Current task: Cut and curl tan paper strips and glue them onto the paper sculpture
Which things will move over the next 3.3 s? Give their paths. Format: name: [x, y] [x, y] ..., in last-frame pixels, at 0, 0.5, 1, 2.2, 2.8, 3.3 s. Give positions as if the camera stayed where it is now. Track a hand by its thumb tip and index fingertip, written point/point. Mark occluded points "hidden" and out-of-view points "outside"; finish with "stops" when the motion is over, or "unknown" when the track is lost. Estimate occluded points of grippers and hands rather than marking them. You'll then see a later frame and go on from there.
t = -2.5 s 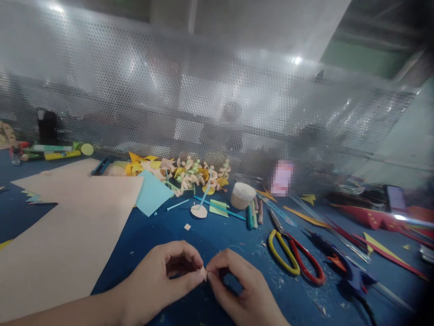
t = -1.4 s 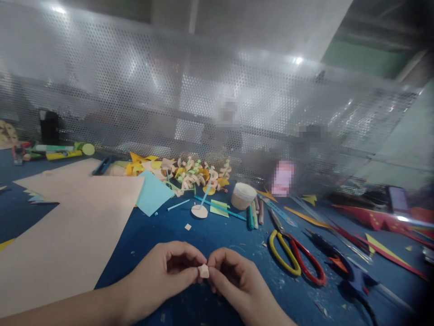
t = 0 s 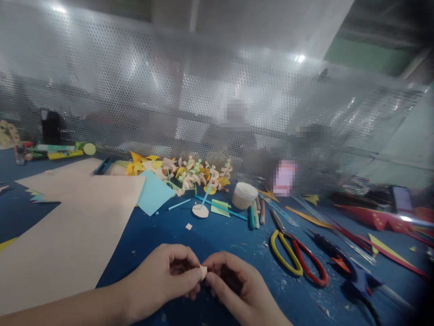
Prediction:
small tan paper star: [203, 272] [203, 272] [202, 276] [206, 268] [204, 269] [222, 242]
left hand: [208, 272]/[202, 283] [207, 270]/[204, 283] [208, 276]/[203, 291] [207, 274]/[212, 289] [206, 277]/[208, 253] [204, 215]/[204, 213]
right hand: [206, 273]/[201, 274] [206, 273]/[201, 274] [205, 279]/[200, 280] [203, 271]/[201, 269] [207, 270]/[200, 270] [219, 242]/[223, 241]

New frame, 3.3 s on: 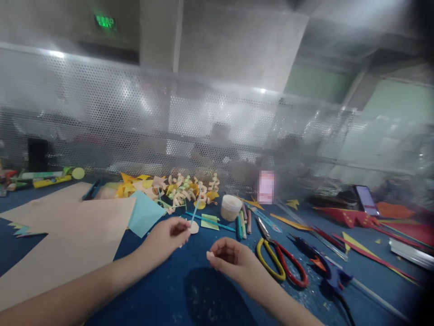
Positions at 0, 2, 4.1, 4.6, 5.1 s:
small tan paper star: [210, 257] [217, 278] stops
blue paper stick with round tan base: [193, 221] [195, 255] [190, 258] stops
dark blue hot glue gun: [325, 268] [320, 233] [241, 267] [241, 266] [289, 254]
left hand: [193, 232]/[194, 230] [201, 236]/[205, 243] [198, 236]/[200, 237] [198, 236]/[199, 236] [198, 245]/[200, 241]
right hand: [207, 257]/[211, 256] [300, 239]/[291, 236] [233, 292]/[228, 271] [235, 286]/[231, 273] [286, 260]/[274, 274]

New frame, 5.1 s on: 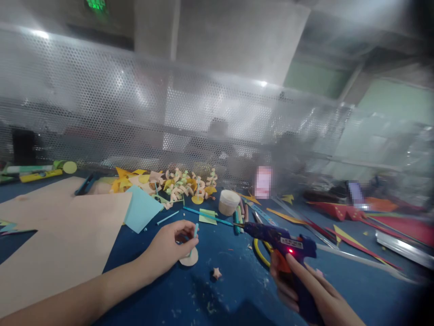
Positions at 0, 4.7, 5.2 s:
small tan paper star: [216, 273] [222, 291] [215, 290]
left hand: [197, 240]/[199, 236] [233, 294]/[226, 287] [224, 291]/[218, 288]

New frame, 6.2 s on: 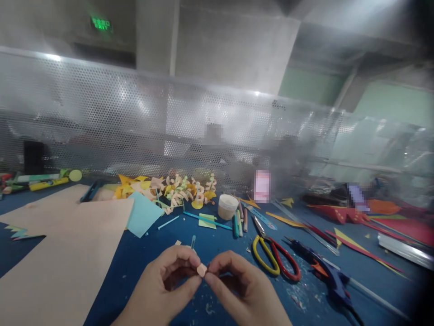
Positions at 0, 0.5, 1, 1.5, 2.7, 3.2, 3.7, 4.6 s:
small tan paper star: [201, 270] [201, 263] [201, 244] [198, 245] [196, 242] [194, 241] [195, 243] [197, 234]
blue paper stick with round tan base: [193, 244] [193, 244] [187, 258] [187, 259] [187, 259] [187, 259] [188, 259] [189, 266]
left hand: [199, 276]/[200, 270] [200, 265]/[193, 263] [193, 245]/[195, 236] [193, 247]/[199, 244] [193, 247]/[200, 245] [194, 247]/[199, 244] [192, 249]/[199, 246] [196, 251]/[199, 251]
right hand: [207, 276]/[209, 278] [200, 271]/[201, 265] [200, 246]/[201, 246] [195, 246]/[199, 249] [194, 242]/[197, 244] [192, 246]/[195, 238] [195, 244]/[196, 245] [203, 233]/[195, 232]

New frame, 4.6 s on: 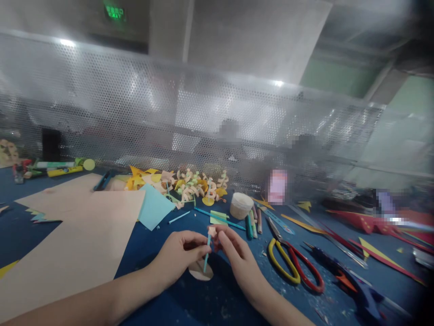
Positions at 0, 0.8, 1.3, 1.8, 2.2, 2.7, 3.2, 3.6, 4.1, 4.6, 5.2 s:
small tan paper star: [212, 232] [211, 233] [213, 238] [208, 231] [195, 215] [197, 215] [196, 219] [206, 239] [207, 280] [199, 210] [196, 215]
blue paper stick with round tan base: [204, 264] [205, 263] [204, 266] [203, 261] [191, 233] [191, 234] [191, 236] [191, 236] [192, 247] [193, 231] [192, 235]
left hand: [211, 249]/[213, 249] [210, 251]/[214, 254] [210, 253]/[214, 254] [208, 245]/[211, 246] [194, 225]/[197, 223] [193, 231]/[194, 228] [195, 232]/[195, 221] [176, 212]/[186, 212] [190, 223]/[195, 228] [173, 206]/[183, 219] [182, 216]/[188, 227]
right hand: [219, 232]/[210, 230] [217, 236]/[210, 234] [212, 240]/[210, 241] [216, 238]/[209, 229] [216, 236]/[212, 232] [215, 237]/[210, 235] [215, 238]/[210, 236] [211, 242]/[207, 237] [201, 252]/[188, 244] [196, 230]/[195, 234] [197, 240]/[194, 245]

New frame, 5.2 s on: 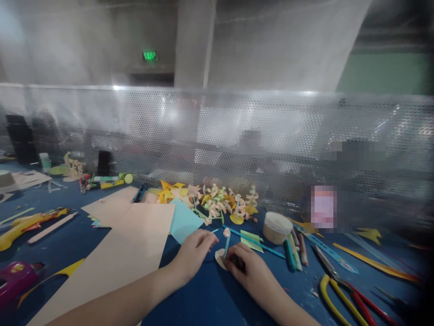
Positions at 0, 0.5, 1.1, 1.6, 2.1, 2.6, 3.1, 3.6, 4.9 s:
small tan paper star: [227, 233] [226, 234] [225, 233] [219, 236] [235, 232] [233, 228] [225, 224] [224, 225] [215, 227]
left hand: [214, 233]/[220, 245] [219, 244]/[227, 262] [221, 245]/[224, 266] [214, 241]/[223, 260] unknown
right hand: [229, 260]/[227, 266] [224, 258]/[227, 267] [228, 259]/[225, 263] [235, 264]/[227, 261] [228, 255]/[230, 265] [229, 255]/[232, 265] [231, 258]/[229, 260] [231, 258]/[228, 258] [243, 250]/[237, 251]

